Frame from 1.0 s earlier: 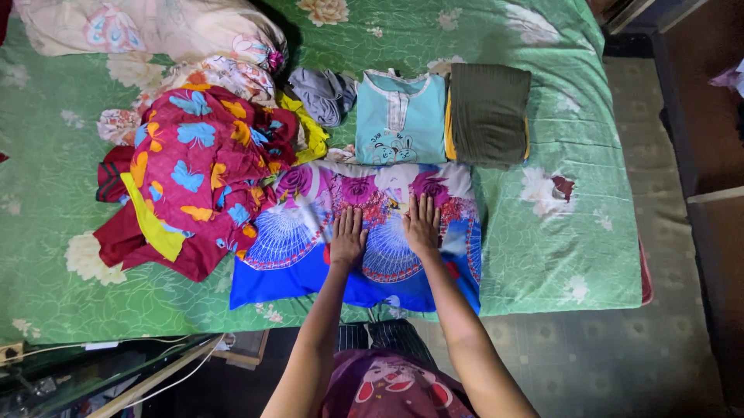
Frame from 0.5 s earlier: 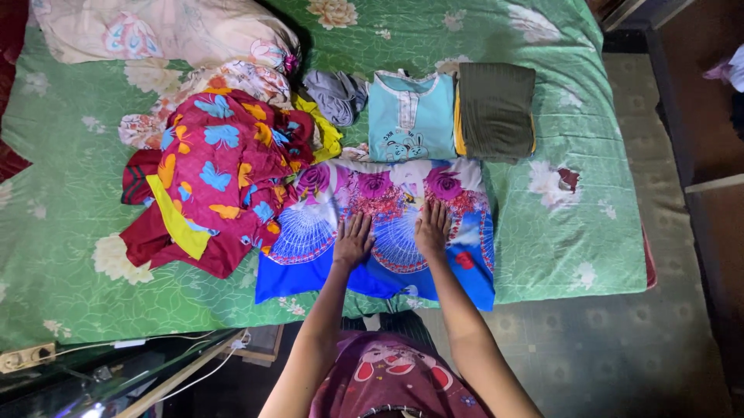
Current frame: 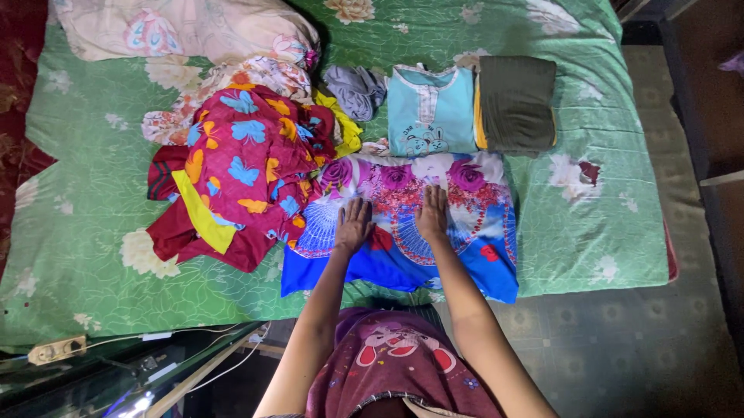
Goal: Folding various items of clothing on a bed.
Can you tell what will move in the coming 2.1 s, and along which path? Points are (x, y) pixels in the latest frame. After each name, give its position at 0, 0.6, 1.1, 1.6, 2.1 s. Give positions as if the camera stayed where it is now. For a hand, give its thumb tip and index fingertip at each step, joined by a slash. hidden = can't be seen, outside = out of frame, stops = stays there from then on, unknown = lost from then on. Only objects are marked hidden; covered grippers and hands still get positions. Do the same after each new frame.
red butterfly-print cloth: (252, 160) (252, 160) (256, 154) (274, 159) (277, 154)
left hand: (374, 222)/(365, 200) (313, 184)/(282, 164) (314, 179)/(300, 172) (391, 189)/(384, 177) (337, 190)/(334, 163)
right hand: (417, 206)/(430, 185) (408, 205)/(414, 194) (407, 205)/(412, 191) (436, 200)/(439, 188) (388, 191)/(398, 163)

